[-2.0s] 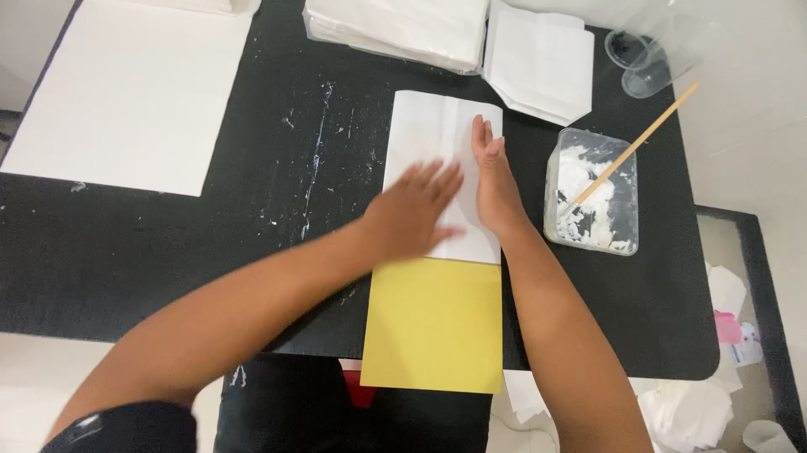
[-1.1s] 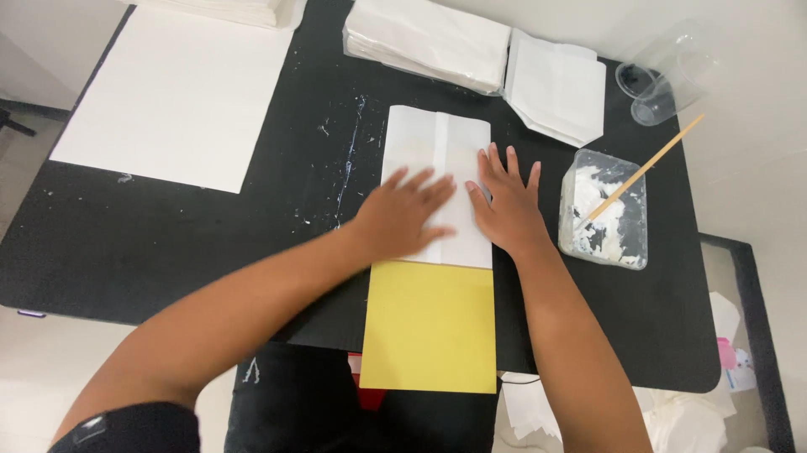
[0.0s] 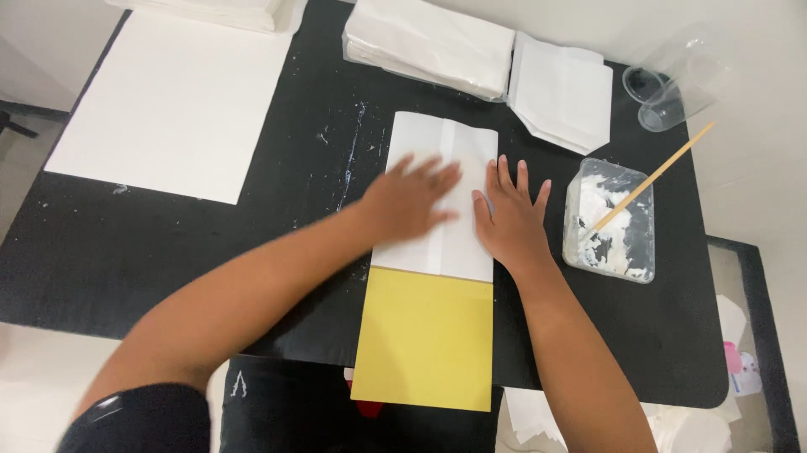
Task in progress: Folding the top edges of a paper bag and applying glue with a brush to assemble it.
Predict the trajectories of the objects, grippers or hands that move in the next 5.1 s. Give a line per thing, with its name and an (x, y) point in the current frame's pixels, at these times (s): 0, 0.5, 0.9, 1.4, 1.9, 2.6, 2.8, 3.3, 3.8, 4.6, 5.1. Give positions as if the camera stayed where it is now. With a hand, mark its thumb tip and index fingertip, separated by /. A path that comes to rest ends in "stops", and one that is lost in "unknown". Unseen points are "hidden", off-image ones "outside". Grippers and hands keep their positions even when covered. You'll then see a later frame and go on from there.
left hand: (454, 215)/(459, 172) (441, 278)/(449, 223) (427, 221)/(420, 198) (412, 171)/(402, 148) (412, 166)/(403, 149) (410, 165)/(406, 142) (413, 167)/(412, 141) (409, 166)/(410, 141) (415, 167)/(421, 145) (438, 191)/(442, 169) (434, 205)/(440, 190)
right hand: (476, 193)/(490, 167) (477, 193)/(492, 166) (477, 191)/(492, 165) (477, 182)/(486, 170) (469, 178)/(478, 162) (463, 169)/(479, 158) (462, 168)/(479, 155) (461, 166)/(477, 156) (463, 169)/(474, 161) (474, 191)/(460, 170) (478, 201)/(459, 174)

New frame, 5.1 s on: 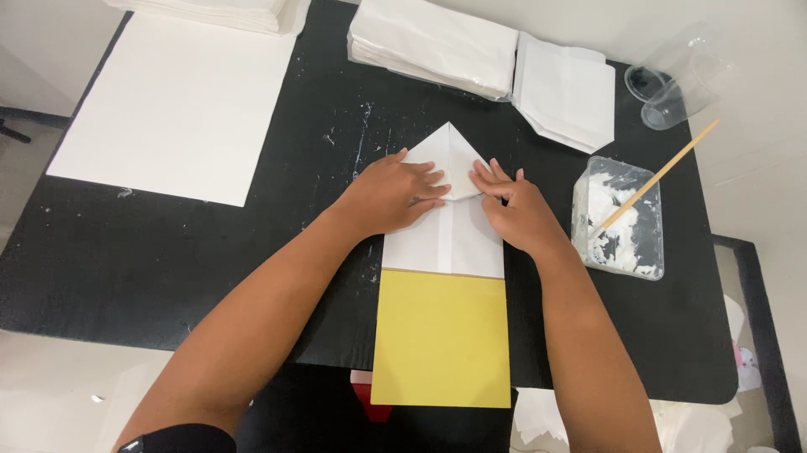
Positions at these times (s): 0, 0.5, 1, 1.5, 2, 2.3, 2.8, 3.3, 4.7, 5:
left hand: (444, 205)/(448, 190) (438, 213)/(443, 197) (436, 215)/(433, 199) (436, 219)/(439, 204) (434, 212)/(443, 191) (433, 209)/(439, 190) (441, 215)/(447, 200) (435, 228)/(445, 208) (457, 201)/(463, 156) (460, 224)/(466, 154)
right hand: (488, 201)/(468, 174) (479, 197)/(466, 175) (465, 194)/(458, 182) (460, 215)/(453, 214) (458, 215)/(445, 207) (455, 214)/(447, 202) (460, 206)/(447, 195) (451, 201)/(448, 187) (449, 224)/(460, 173) (456, 210)/(465, 172)

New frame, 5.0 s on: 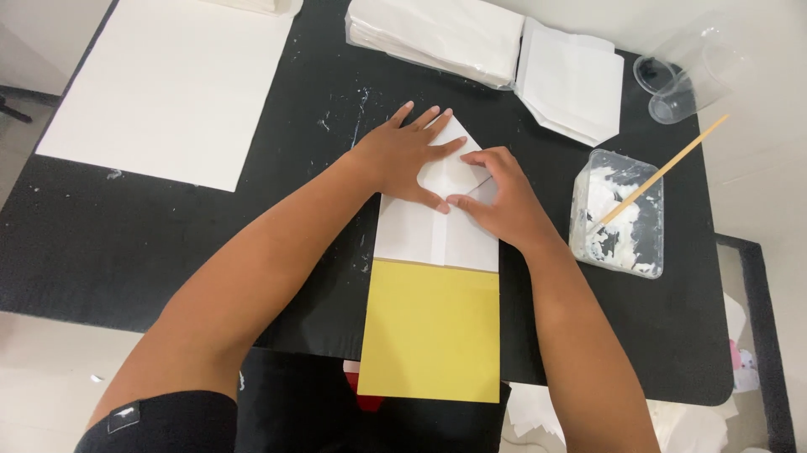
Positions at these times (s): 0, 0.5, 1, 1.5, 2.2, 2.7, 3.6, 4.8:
left hand: (454, 215)/(463, 144) (451, 218)/(456, 125) (448, 219)/(455, 126) (436, 237)/(430, 158) (478, 162)/(471, 117) (424, 201)/(431, 171) (424, 205)/(446, 183) (428, 207)/(427, 186)
right hand: (451, 201)/(462, 162) (489, 164)/(508, 131) (448, 184)/(479, 138) (431, 199)/(475, 148) (432, 199)/(474, 151) (434, 200)/(475, 149) (432, 201)/(476, 147) (448, 207)/(442, 203)

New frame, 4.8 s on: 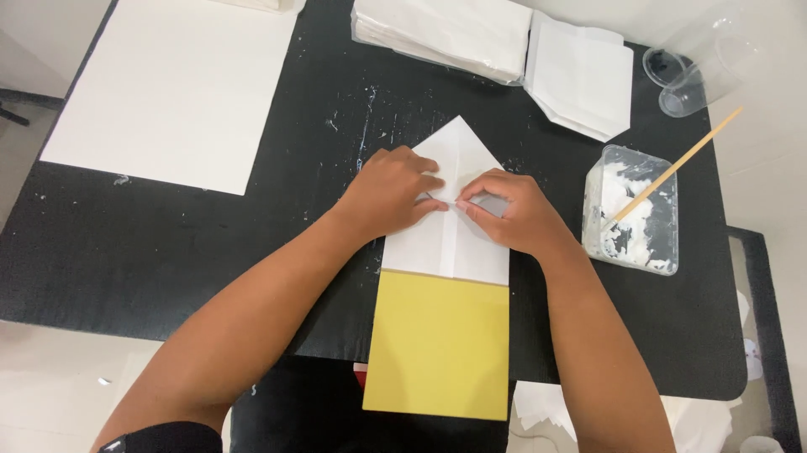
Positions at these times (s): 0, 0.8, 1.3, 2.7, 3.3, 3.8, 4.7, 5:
white and yellow paper bag: (445, 271) (438, 290) (436, 291) (430, 296) (468, 299) (463, 313) (464, 318) (473, 306)
left hand: (442, 207)/(440, 185) (440, 205)/(444, 188) (439, 202)/(445, 194) (441, 198)/(437, 148) (454, 202)/(442, 153) (457, 174)/(449, 175) (437, 195)/(447, 184) (438, 178)/(438, 168)
right hand: (463, 207)/(457, 203) (469, 183)/(466, 182) (467, 180)/(465, 177) (450, 191)/(471, 160) (465, 192)/(479, 163) (441, 213)/(455, 168) (435, 216)/(448, 173) (456, 205)/(468, 162)

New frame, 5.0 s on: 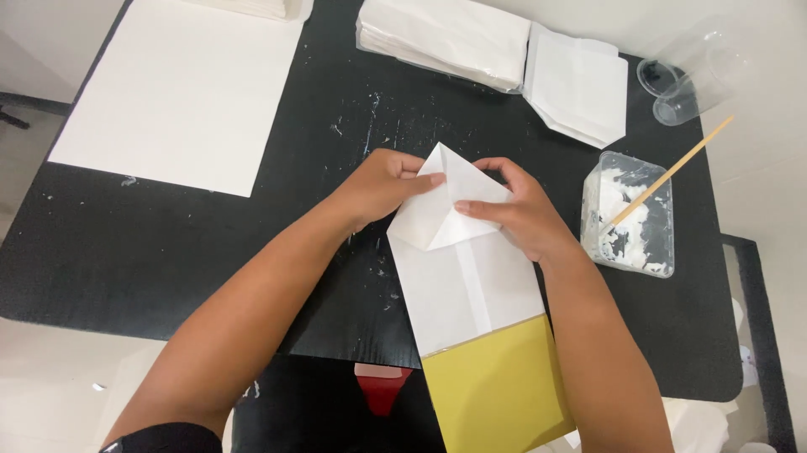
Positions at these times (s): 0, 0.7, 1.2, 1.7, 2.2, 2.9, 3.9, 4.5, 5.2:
white and yellow paper bag: (475, 307) (476, 315) (477, 315) (463, 299) (446, 294) stops
left hand: (443, 181)/(442, 173) (448, 193)/(472, 169) (459, 200)/(480, 194) (460, 182)/(451, 154) (437, 155)/(443, 149) (456, 172)/(447, 161) (418, 143)/(426, 154) (456, 185)/(445, 163) (445, 159)/(440, 160)
right hand: (459, 208)/(470, 167) (454, 206)/(468, 168) (460, 205)/(474, 164) (477, 174)/(493, 144) (464, 177)/(489, 146) (490, 161)/(496, 149) (469, 174)/(495, 146) stops

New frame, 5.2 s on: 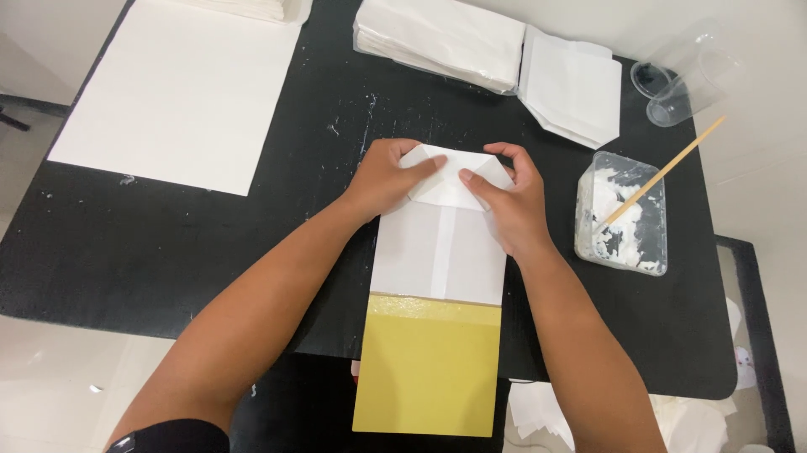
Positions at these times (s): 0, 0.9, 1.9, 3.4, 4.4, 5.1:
wooden glue brush: (662, 172) (662, 172) (720, 171) (780, 173) (735, 174) (639, 186)
left hand: (440, 158)/(436, 160) (430, 207)/(433, 192) (439, 203)/(443, 185) (438, 205)/(444, 186) (474, 218)/(491, 181) (452, 231)/(472, 222)
right hand: (461, 174)/(485, 149) (585, 138)/(588, 129) (711, 168)/(706, 176) (776, 171)/(763, 165) (731, 163)/(745, 161) (579, 172)/(607, 171)

